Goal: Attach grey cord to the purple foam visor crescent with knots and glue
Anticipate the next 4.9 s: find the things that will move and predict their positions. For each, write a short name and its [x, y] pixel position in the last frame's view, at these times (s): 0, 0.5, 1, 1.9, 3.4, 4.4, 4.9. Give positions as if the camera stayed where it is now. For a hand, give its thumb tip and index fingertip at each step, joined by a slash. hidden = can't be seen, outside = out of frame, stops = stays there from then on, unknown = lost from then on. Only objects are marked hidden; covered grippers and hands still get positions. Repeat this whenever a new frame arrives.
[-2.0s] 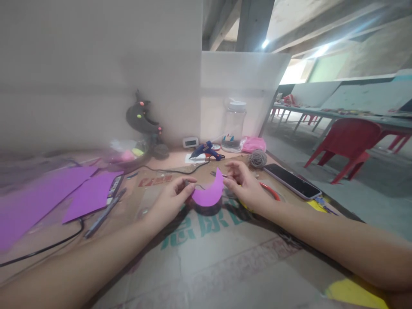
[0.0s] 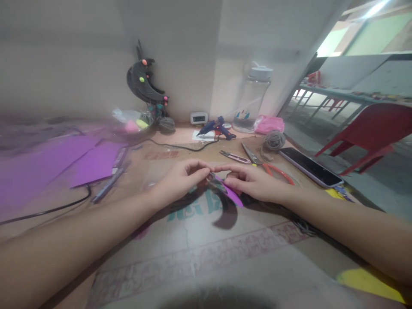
purple foam crescent with grey cord: [230, 193] [219, 203] [219, 202] [223, 202] [218, 202] [215, 202] [214, 203]
blue hot glue gun: [215, 128] [215, 128] [215, 128] [215, 128] [259, 167] [253, 176] [252, 176]
left hand: [211, 170]/[213, 174] [212, 170]/[210, 178] [211, 170]/[208, 176] [211, 168]/[206, 179] [209, 168]/[204, 179] stops
right hand: [223, 181]/[212, 171] [221, 182]/[227, 191] [227, 174]/[231, 186] [233, 140]/[230, 131] [251, 177]/[249, 181] [243, 184]/[250, 185] [241, 184]/[256, 185]

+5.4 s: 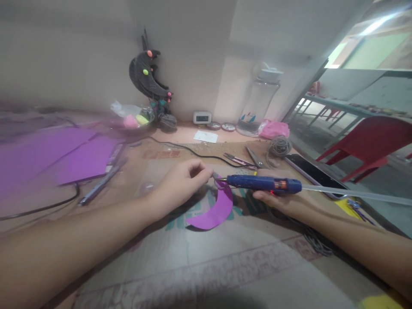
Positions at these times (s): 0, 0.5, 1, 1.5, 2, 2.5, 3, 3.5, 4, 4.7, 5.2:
purple foam crescent with grey cord: [220, 211] [221, 211] [221, 211] [223, 212] [223, 214] [224, 214] [224, 213] [223, 213] [229, 226] [233, 236] [233, 236]
blue hot glue gun: [263, 184] [263, 182] [263, 180] [280, 155] [233, 119] [217, 128] stops
left hand: [212, 170]/[207, 183] [212, 170]/[206, 183] [212, 169]/[207, 182] [213, 170]/[208, 182] [214, 172]/[209, 183] [214, 173]/[209, 184] [214, 172]/[210, 184] [214, 171]/[208, 184] [218, 182]/[212, 193] [219, 186]/[213, 197] [221, 188]/[214, 198]
right hand: [249, 191]/[257, 195] [250, 188]/[263, 192] [249, 187]/[259, 191] [269, 163]/[257, 172] [231, 125]/[231, 127] [218, 132]/[219, 131] [242, 140]/[235, 138] [236, 185]/[229, 177] [237, 182]/[238, 191] [234, 180]/[235, 187] [233, 182]/[235, 190]

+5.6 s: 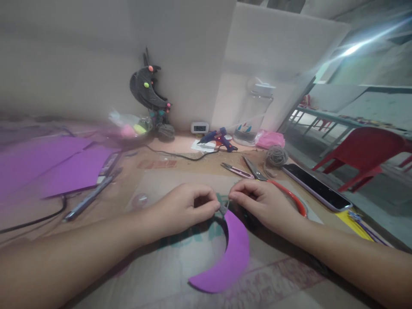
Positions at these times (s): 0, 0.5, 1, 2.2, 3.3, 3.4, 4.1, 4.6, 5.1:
purple foam crescent with grey cord: [234, 262] [237, 266] [235, 235] [223, 242] [222, 254] [222, 254] [224, 235] [221, 249] [223, 242]
left hand: [218, 204]/[213, 215] [222, 208]/[215, 219] [214, 185]/[206, 200] [221, 196]/[212, 211] [222, 202]/[215, 219] [223, 202]/[215, 220] [217, 188]/[212, 208] [222, 202]/[218, 207] [219, 193]/[216, 205]
right hand: [229, 194]/[231, 202] [228, 196]/[231, 204] [243, 177]/[235, 177] [228, 206]/[220, 191] [228, 202]/[227, 208] [228, 203]/[228, 210] [228, 208]/[233, 216] [225, 216]/[234, 226] [227, 210]/[232, 220]

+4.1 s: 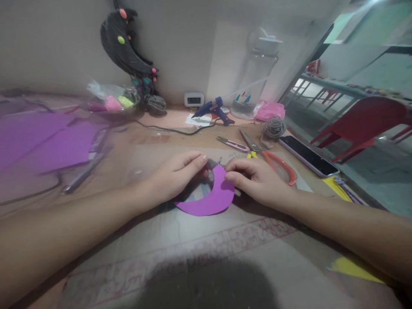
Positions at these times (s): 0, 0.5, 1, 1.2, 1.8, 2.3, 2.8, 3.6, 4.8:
purple foam crescent with grey cord: [217, 199] [215, 210] [216, 205] [214, 204] [213, 202] [215, 203] [215, 206] [217, 214] [218, 209]
small pink thread snips: [233, 145] [233, 145] [233, 145] [233, 145] [233, 145] [233, 145] [233, 145] [233, 145] [257, 125]
left hand: [211, 158]/[207, 178] [216, 171]/[213, 176] [213, 163]/[210, 174] [213, 165]/[209, 175] [213, 169]/[213, 174] [216, 165]/[215, 168] [219, 173]/[211, 172] [214, 165]/[201, 182] [213, 163]/[203, 180]
right hand: [222, 176]/[227, 184] [218, 183]/[227, 192] [221, 178]/[225, 187] [220, 180]/[226, 188] [222, 178]/[227, 187] [221, 174]/[233, 187] [220, 178]/[231, 189] [232, 155]/[225, 149] [242, 140]/[240, 139]

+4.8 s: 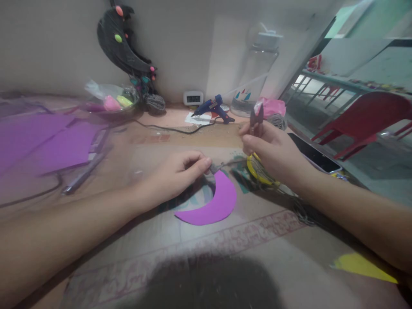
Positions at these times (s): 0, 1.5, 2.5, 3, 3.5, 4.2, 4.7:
purple foam crescent with grey cord: [219, 208] [216, 200] [214, 197] [213, 202] [210, 199] [210, 203] [207, 213]
small pink thread snips: [256, 122] [246, 168] [244, 171] [243, 170] [242, 174] [241, 178] [236, 183]
left hand: [212, 161]/[203, 179] [214, 161]/[214, 158] [211, 159]/[214, 157] [213, 160]/[214, 160] [214, 162]/[215, 162] [214, 164]/[212, 171] [213, 166]/[207, 179]
right hand: [242, 138]/[240, 136] [221, 177]/[228, 182] [222, 176]/[227, 181] [221, 175]/[227, 183] [220, 179]/[227, 185] [220, 183]/[228, 187] [226, 189]/[227, 170]

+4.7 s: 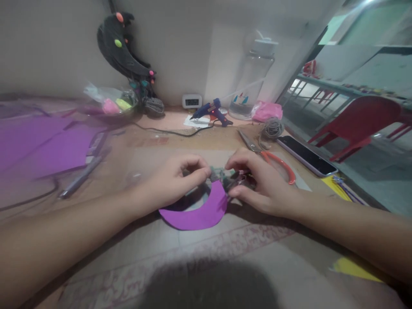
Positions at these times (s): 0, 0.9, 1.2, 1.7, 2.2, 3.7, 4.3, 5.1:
purple foam crescent with grey cord: [206, 216] [203, 220] [204, 222] [196, 222] [201, 228] [195, 234] [190, 236] [195, 233]
small pink thread snips: [236, 186] [225, 204] [225, 222] [224, 223] [243, 198] [226, 187] stops
left hand: [212, 169]/[206, 182] [214, 172]/[206, 185] [214, 172]/[205, 185] [214, 178]/[207, 193] [215, 180]/[205, 193] [212, 182]/[206, 194] [212, 182]/[208, 192] [213, 185]/[208, 196]
right hand: [225, 192]/[226, 173] [234, 218]/[228, 193] [232, 228]/[221, 199] [229, 229]/[215, 201] [247, 212]/[226, 178] [231, 191]/[223, 179] stops

